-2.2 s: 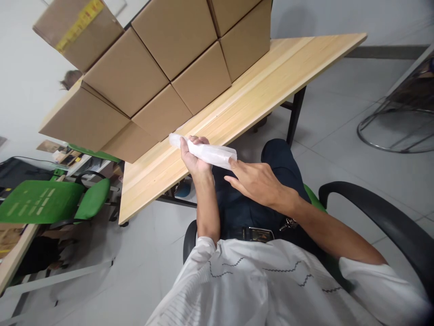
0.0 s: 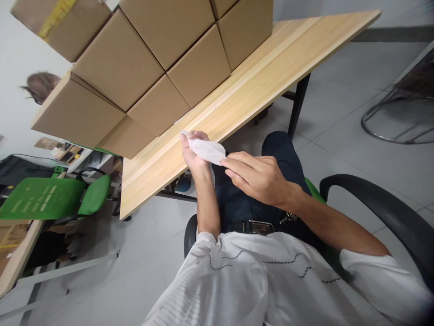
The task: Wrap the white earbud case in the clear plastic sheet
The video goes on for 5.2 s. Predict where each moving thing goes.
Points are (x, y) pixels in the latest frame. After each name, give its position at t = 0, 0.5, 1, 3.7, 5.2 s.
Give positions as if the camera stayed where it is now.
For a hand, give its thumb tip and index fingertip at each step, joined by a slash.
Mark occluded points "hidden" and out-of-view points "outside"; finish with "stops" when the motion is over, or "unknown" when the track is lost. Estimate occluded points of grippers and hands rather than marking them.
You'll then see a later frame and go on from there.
clear plastic sheet: (205, 149) (204, 150) (205, 150) (204, 151) (225, 147)
right hand: (230, 169)/(219, 164) (234, 164)/(227, 165) (231, 165)/(222, 159) (216, 172)/(197, 163) (225, 162)/(241, 165)

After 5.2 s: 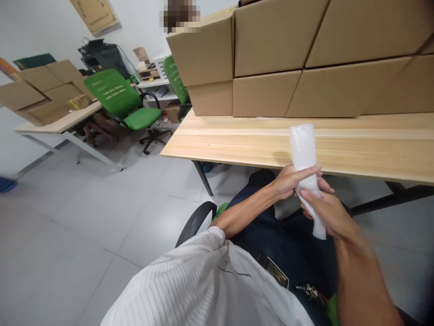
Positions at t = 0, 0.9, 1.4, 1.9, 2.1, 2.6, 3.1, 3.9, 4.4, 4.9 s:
clear plastic sheet: (308, 177) (272, 176) (270, 174) (287, 174) (299, 175) (312, 170) (312, 168) (307, 169) (305, 172) (302, 174)
right hand: (299, 190)/(303, 203) (273, 210)/(275, 220) (265, 199)/(260, 181) (305, 172)/(296, 157) (325, 173)/(310, 156) (354, 167)/(332, 155) (362, 161)/(340, 160) (366, 165)/(347, 168) (374, 165)/(352, 176) (381, 166)/(355, 178)

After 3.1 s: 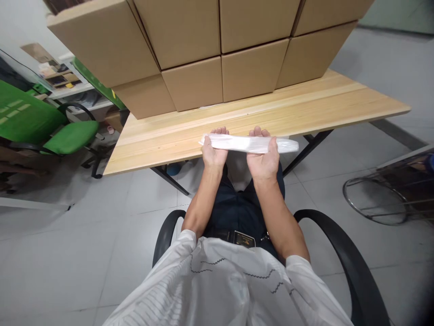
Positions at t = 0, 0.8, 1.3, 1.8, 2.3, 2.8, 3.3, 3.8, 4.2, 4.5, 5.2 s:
clear plastic sheet: (249, 144) (247, 146) (246, 149) (244, 151) (245, 147) (243, 145) (241, 129) (235, 128) (231, 131) stops
right hand: (276, 129)/(264, 132) (281, 131)/(270, 137) (285, 129)/(274, 142) (289, 129)/(277, 143) (287, 129)/(277, 137) (283, 126)/(273, 132) (272, 110)/(267, 114) (266, 109)/(268, 112) (270, 110)/(268, 109) (232, 136)/(229, 122) (238, 139)/(243, 128)

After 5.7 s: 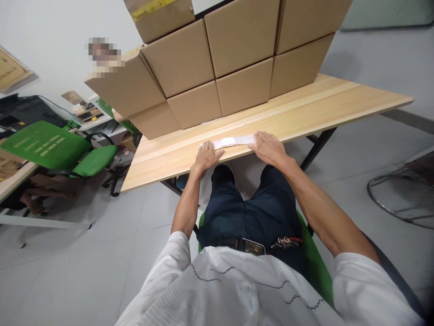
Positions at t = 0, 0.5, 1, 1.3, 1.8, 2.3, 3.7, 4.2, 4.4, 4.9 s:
clear plastic sheet: (235, 140) (235, 142) (232, 143) (230, 146) (230, 143) (232, 142) (250, 133) (233, 140) (235, 144) (240, 143)
left hand: (222, 150)/(212, 144) (220, 150)/(210, 147) (219, 151)/(212, 142) (224, 154)/(222, 144) (223, 154)/(220, 146) (220, 152)/(218, 144) (224, 151)/(225, 158) (230, 148)/(231, 144) (231, 145)/(230, 137) (241, 140)/(245, 130)
right hand: (250, 144)/(254, 135) (255, 144)/(258, 135) (247, 144)/(249, 132) (227, 151)/(224, 140) (231, 148)/(230, 138) (238, 141)/(235, 138) (244, 134)/(244, 124) (234, 147)/(236, 147) (234, 146)/(232, 144) (245, 140)/(243, 140)

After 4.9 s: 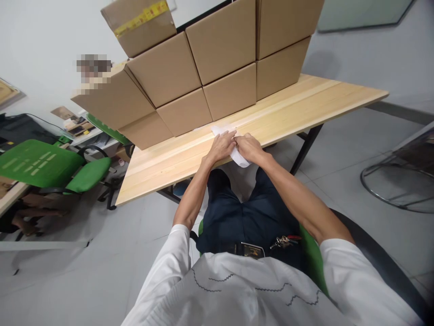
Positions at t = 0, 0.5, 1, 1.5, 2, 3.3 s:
clear plastic sheet: (232, 147) (228, 148) (225, 149) (223, 150) (227, 150) (220, 149)
left hand: (232, 144)/(236, 133) (223, 143)/(223, 148) (212, 151)/(216, 145) (208, 147)/(210, 149) (220, 145)/(219, 138) (209, 151)/(208, 143)

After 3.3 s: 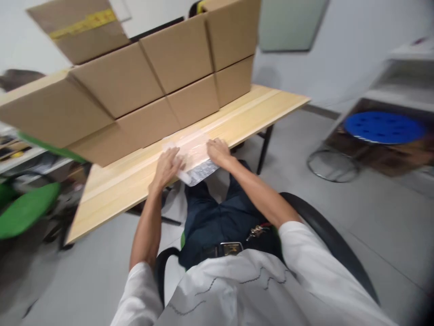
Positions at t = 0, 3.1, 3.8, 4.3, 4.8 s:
clear plastic sheet: (192, 157) (194, 147) (191, 151) (195, 159) (204, 156)
right hand: (211, 149)/(208, 150) (221, 143)/(219, 142) (221, 141)/(222, 141) (209, 145)/(211, 137) (168, 167)/(161, 162)

